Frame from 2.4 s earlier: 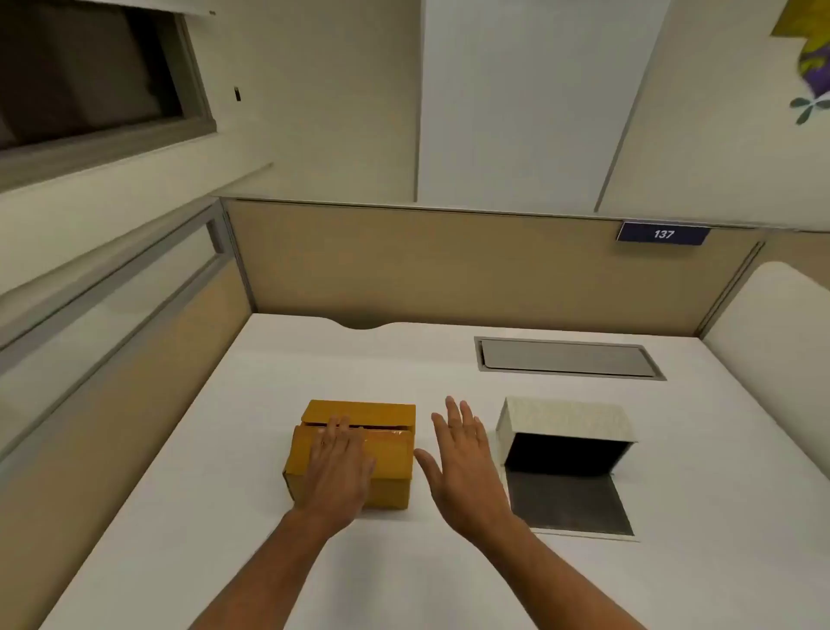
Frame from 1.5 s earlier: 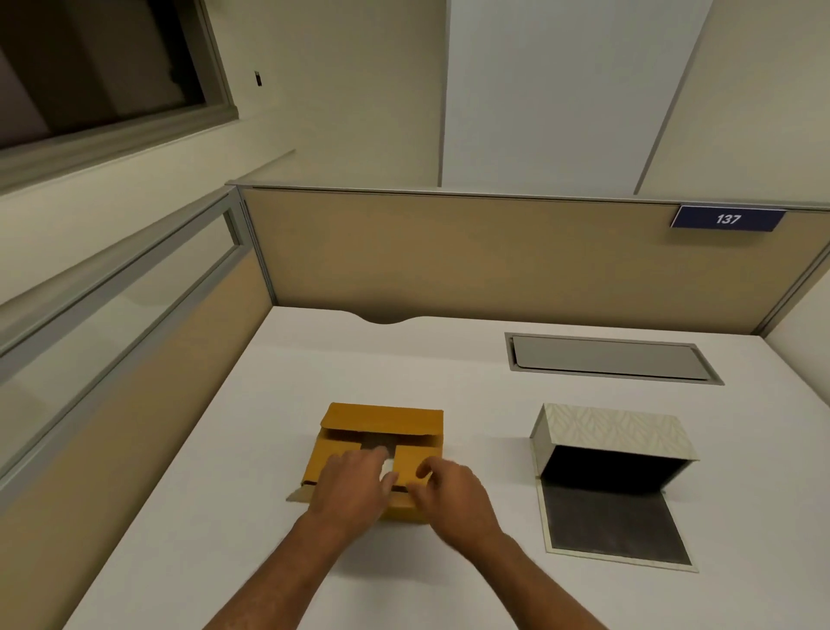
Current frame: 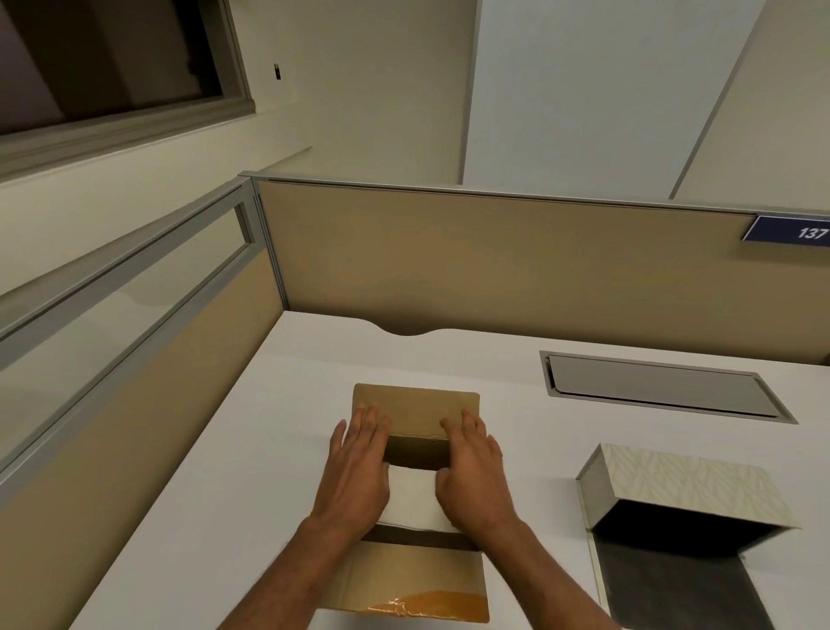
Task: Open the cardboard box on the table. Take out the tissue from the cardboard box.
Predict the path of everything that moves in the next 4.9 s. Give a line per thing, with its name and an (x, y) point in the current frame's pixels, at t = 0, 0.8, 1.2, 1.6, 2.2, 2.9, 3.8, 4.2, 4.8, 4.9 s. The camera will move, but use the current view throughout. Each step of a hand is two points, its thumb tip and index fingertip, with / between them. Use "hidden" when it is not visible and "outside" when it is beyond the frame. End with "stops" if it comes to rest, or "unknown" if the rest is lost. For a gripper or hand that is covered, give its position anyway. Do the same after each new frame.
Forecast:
stack of white tissues: (412, 498) (412, 498) (412, 498) (412, 498) (409, 506) (408, 508) (408, 512) (405, 495) (406, 481) (405, 477)
left hand: (389, 454)/(388, 405) (347, 492)/(331, 459) (382, 483)/(374, 442) (398, 493)/(391, 452) (396, 488)/(391, 450) (408, 495)/(385, 444) (413, 508)/(386, 445) (420, 517)/(388, 444) (416, 507)/(378, 426) (416, 506)/(372, 421)
right hand: (445, 462)/(442, 412) (482, 501)/(477, 500) (447, 475)/(457, 442) (422, 510)/(426, 458) (417, 530)/(425, 485) (413, 531)/(424, 485) (408, 536)/(415, 491) (409, 529)/(414, 476) (419, 522)/(421, 467) (420, 519)/(423, 466)

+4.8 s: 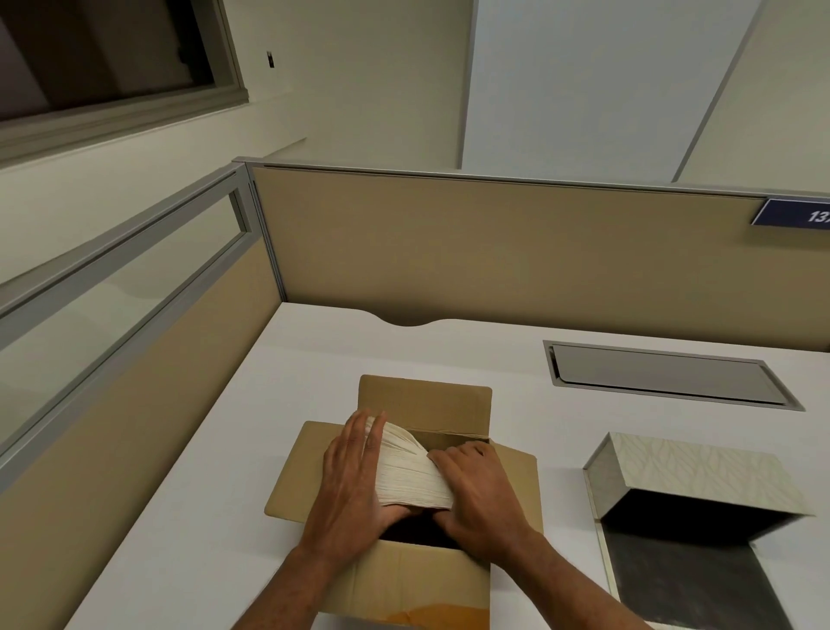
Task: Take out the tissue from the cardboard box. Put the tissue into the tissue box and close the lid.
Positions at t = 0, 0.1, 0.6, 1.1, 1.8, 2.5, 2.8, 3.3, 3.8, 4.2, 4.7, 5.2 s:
stack of white tissues: (412, 473) (411, 470) (410, 460) (426, 474) (414, 461) (462, 444) (564, 476) (777, 584) (727, 568) (717, 557) (715, 554) (725, 555)
patterned cream tissue box: (694, 504) (694, 504) (694, 504) (694, 504) (694, 504) (694, 504) (694, 504) (694, 504) (694, 504) (694, 504) (694, 504) (719, 489)
left hand: (423, 500)/(382, 417) (423, 499)/(376, 412) (415, 483)/(354, 395) (421, 513)/(422, 421) (400, 480)/(380, 422) (417, 416)/(399, 407) (506, 439)/(487, 439) (682, 533)/(644, 526) (655, 529)/(605, 518) (651, 521)/(606, 509) (653, 516)/(608, 503) (660, 481)/(625, 445)
right hand: (426, 515)/(426, 459) (427, 512)/(429, 457) (441, 488)/(434, 442) (441, 495)/(432, 441) (444, 484)/(441, 431) (501, 427)/(525, 386) (613, 450)/(636, 415) outside (775, 553)/(816, 535) (762, 542)/(801, 527) (761, 540)/(792, 526) (795, 497)/(824, 470)

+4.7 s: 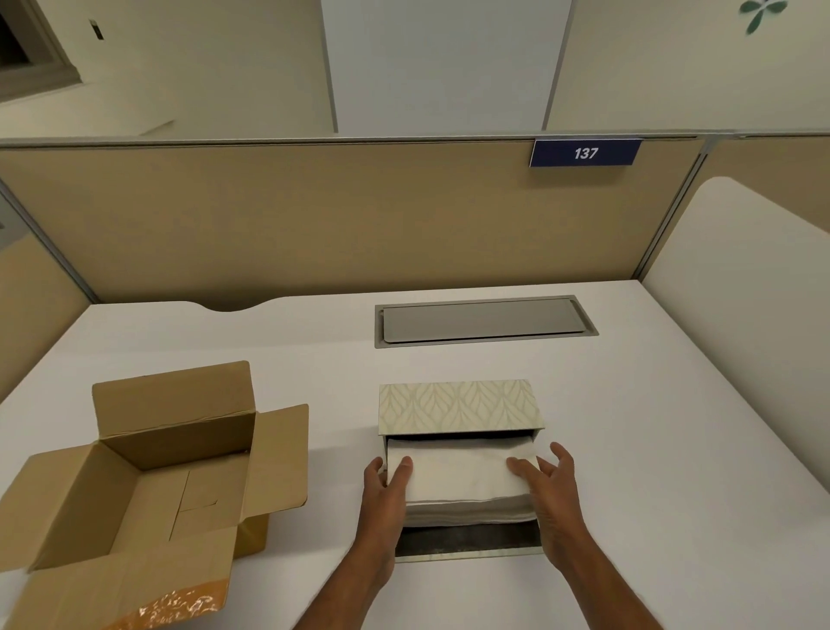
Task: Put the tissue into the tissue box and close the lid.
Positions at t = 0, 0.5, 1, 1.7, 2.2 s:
patterned cream tissue box: (459, 423) (459, 420) (453, 420) (466, 488) (466, 500)
left hand: (406, 457)/(384, 453) (400, 424)/(377, 395) (406, 419)/(396, 378) (409, 540)/(412, 495) (414, 577)/(409, 521)
right hand: (508, 459)/(546, 440) (516, 415)/(543, 385) (488, 408)/(502, 372) (500, 533)/(520, 498) (504, 570)/(524, 527)

